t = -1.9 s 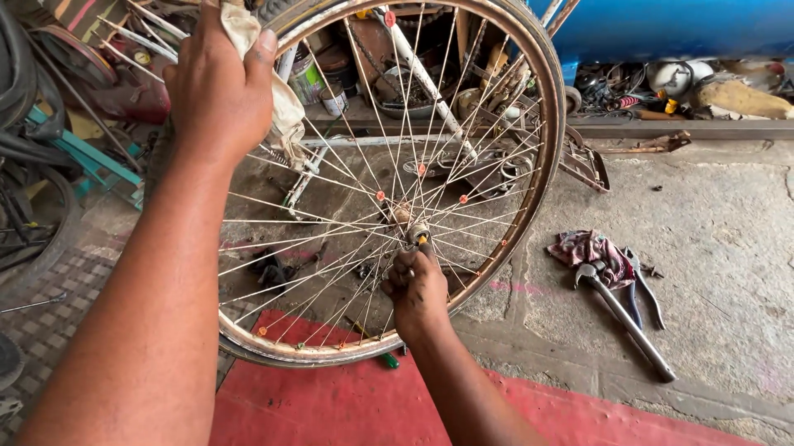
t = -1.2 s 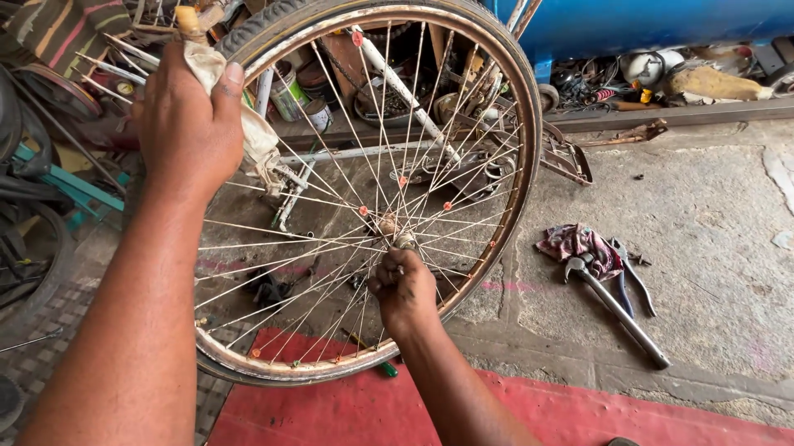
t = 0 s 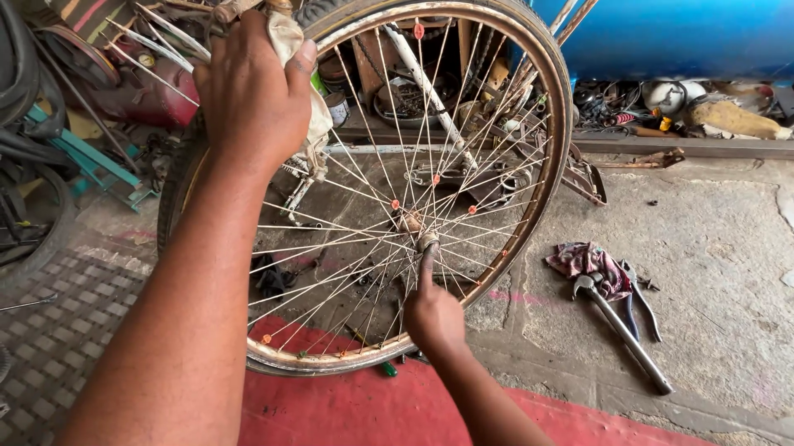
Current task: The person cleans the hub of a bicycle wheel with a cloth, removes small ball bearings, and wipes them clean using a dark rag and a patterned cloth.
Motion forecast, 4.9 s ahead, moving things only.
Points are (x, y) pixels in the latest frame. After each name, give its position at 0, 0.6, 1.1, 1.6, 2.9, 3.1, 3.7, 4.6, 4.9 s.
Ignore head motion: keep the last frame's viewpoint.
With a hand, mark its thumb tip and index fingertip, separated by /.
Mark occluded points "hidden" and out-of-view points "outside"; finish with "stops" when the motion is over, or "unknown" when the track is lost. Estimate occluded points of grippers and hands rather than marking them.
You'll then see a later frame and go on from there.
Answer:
bicycle wheel with rusty rim and tyre: (382, 192) (376, 192) (376, 190) (380, 187) (383, 199) (386, 206) (398, 198) stops
grease tube wrapped in beige cloth: (305, 87) (303, 89) (302, 90) (330, 69) (360, 43) (373, 47) (382, 52) (371, 33) (381, 28)
left hand: (311, 45)/(270, 25) (307, 51)/(260, 24) (306, 55)/(251, 18) (338, 43)/(293, 16) (358, 69)/(332, 30) (371, 77)/(333, 35) (355, 67)/(343, 48) (378, 84)/(355, 75) (359, 70)/(347, 63)
right hand: (401, 291)/(437, 246) (446, 273)/(430, 245) (445, 247)/(438, 251) (455, 282)/(455, 253) (344, 40)/outside (362, 38)/(371, 1) (368, 61)/(395, 75) (374, 16)/(378, 19) (345, 59)/(367, 61)

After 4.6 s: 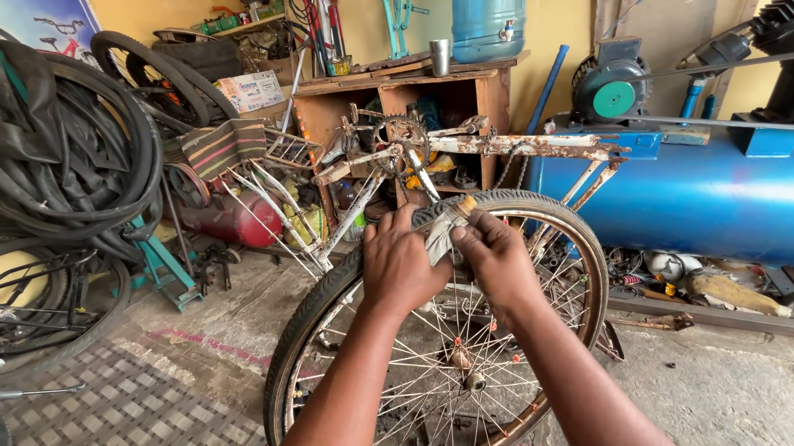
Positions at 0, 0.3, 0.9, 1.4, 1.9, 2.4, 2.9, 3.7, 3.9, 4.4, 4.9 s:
bicycle wheel with rusty rim and tyre: (444, 344) (446, 346) (449, 346) (457, 348) (448, 347) (445, 345) (431, 328) (424, 333) (424, 331) (426, 334) (432, 341)
grease tube wrapped in beige cloth: (444, 233) (450, 229) (450, 238) (463, 229) (443, 233) (443, 233) (409, 220) (413, 235) (414, 232) (421, 236) (433, 231)
left hand: (443, 262)/(426, 253) (430, 250)/(422, 244) (434, 252)/(434, 246) (448, 253)/(438, 263) (436, 252)/(421, 260) (434, 251)/(422, 262) (407, 233)/(392, 233) (409, 236)/(389, 243) (407, 237)/(392, 242) (412, 241)/(399, 246) (420, 256)/(405, 247)
right hand: (451, 230)/(450, 226) (427, 249)/(437, 247) (442, 237)/(438, 207) (456, 235)/(451, 230) (457, 226)/(464, 182) (451, 220)/(456, 199) (491, 340)/(481, 315) (507, 429)/(472, 393) (511, 421)/(477, 397) (514, 429)/(478, 393) (535, 326)/(529, 320)

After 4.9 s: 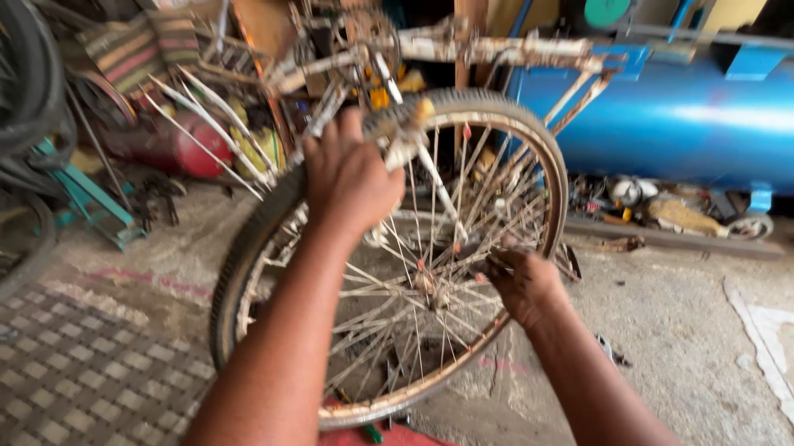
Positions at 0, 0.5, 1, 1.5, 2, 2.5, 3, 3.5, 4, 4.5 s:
bicycle wheel with rusty rim and tyre: (403, 266) (405, 276) (396, 276) (399, 277) stops
grease tube wrapped in beige cloth: (403, 146) (422, 164) (409, 154) (409, 145) (417, 145) (422, 141) (419, 142) (419, 149) (427, 147) (428, 147)
left hand: (388, 174)/(371, 166) (410, 186)/(389, 185) (427, 165)/(379, 197) (435, 172)/(395, 188) (444, 173)/(393, 198) (453, 175)/(401, 191) (447, 176)/(392, 200) stops
right hand: (507, 248)/(500, 243) (486, 139)/(487, 114) (461, 139)/(453, 89) (419, 141)/(418, 100) (438, 135)/(451, 90) (452, 104)/(464, 47) (437, 121)/(448, 73) (436, 138)/(457, 44) (439, 141)/(454, 54) (431, 143)/(450, 57)

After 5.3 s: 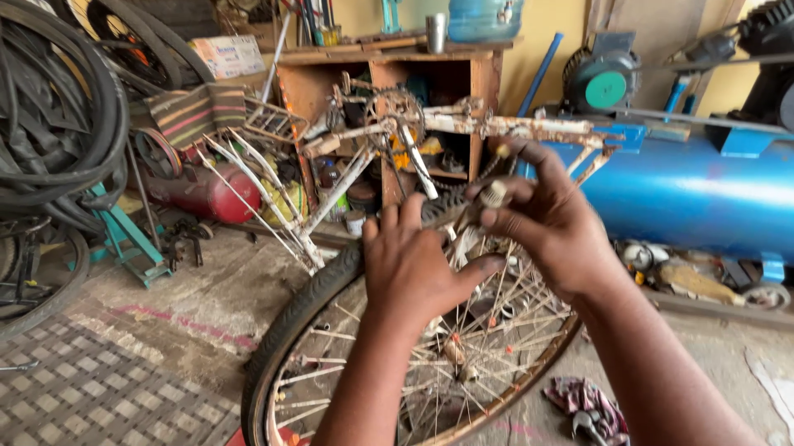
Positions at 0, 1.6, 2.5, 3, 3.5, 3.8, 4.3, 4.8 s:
bicycle wheel with rusty rim and tyre: (431, 341) (500, 320) (352, 350) (349, 339) (340, 341) (340, 340) (344, 340) (383, 350)
grease tube wrapped in beige cloth: (478, 211) (563, 434) stops
left hand: (497, 254)/(447, 229) (473, 190)/(435, 155) (293, 257)/(273, 220) (253, 264)/(221, 244) (238, 270)/(206, 251) (237, 274)/(209, 253) (241, 270)/(212, 250) (336, 268)/(292, 233)
right hand: (489, 217)/(505, 141) (601, 255)/(628, 204) (435, 379)/(432, 355) (393, 418)/(392, 370) (404, 406)/(390, 374) (413, 398)/(387, 373) (402, 374)/(398, 369) (431, 343)/(435, 329)

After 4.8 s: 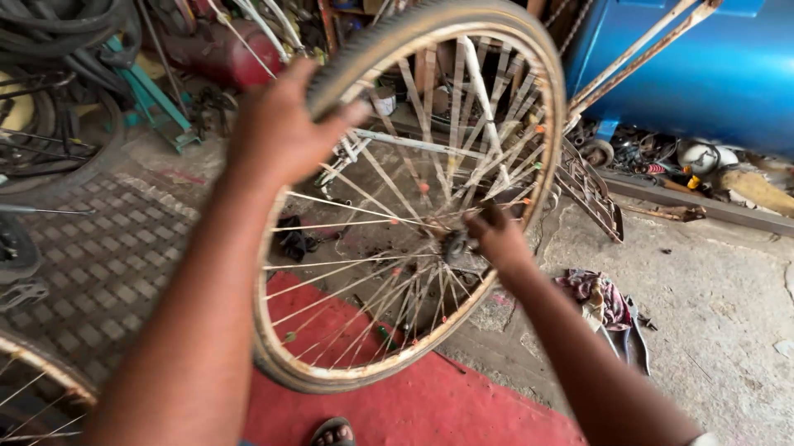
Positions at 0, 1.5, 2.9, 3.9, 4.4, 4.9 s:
bicycle wheel with rusty rim and tyre: (413, 208) (54, 336) (105, 352) stops
left hand: (365, 110)/(315, 69) outside (250, 215)/(222, 206) (310, 254)/(300, 254) (314, 189)/(316, 187) (318, 264)/(310, 259)
right hand: (466, 214)/(471, 203) (378, 213)/(391, 178) (513, 222)/(527, 206) (473, 222)/(483, 210) (437, 194)/(444, 175) (416, 217)/(419, 200)

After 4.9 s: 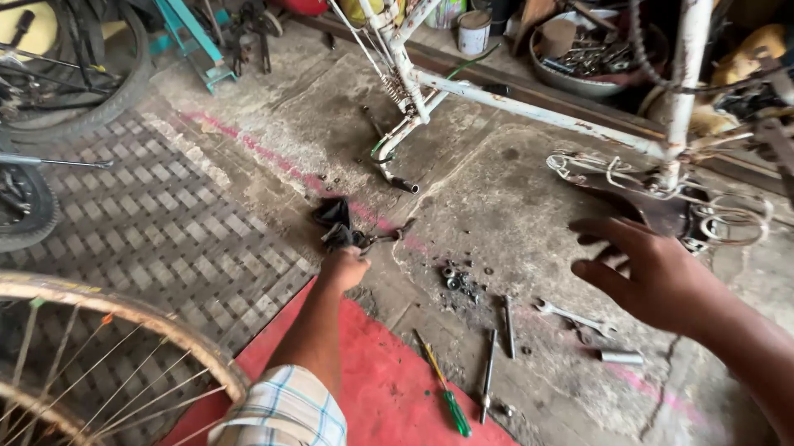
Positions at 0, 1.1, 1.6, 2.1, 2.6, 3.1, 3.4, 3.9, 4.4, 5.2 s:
black rag: (339, 224) (711, 380) (706, 375) (703, 399) (630, 317) (441, 247) (382, 239) (373, 261) (371, 265) (370, 272)
small metal bearing cone: (449, 273) (449, 273) (449, 273) (449, 273) (449, 273) (449, 273) (449, 273) (463, 263) (460, 257) (449, 254)
left hand: (368, 262)/(357, 251) outside (682, 260)/(654, 149) (620, 282)/(605, 267) (493, 240)/(481, 229) (407, 200)/(425, 205) (342, 219)/(372, 217) (342, 245)/(365, 241) (339, 247)/(363, 240) (339, 253)/(366, 241)
right hand: (569, 268)/(569, 229) (788, 197)/outside outside outside outside (513, 229)/(494, 204) (511, 257)/(509, 248) (459, 273)/(459, 258) (463, 259)/(458, 254) (458, 267)/(449, 269)

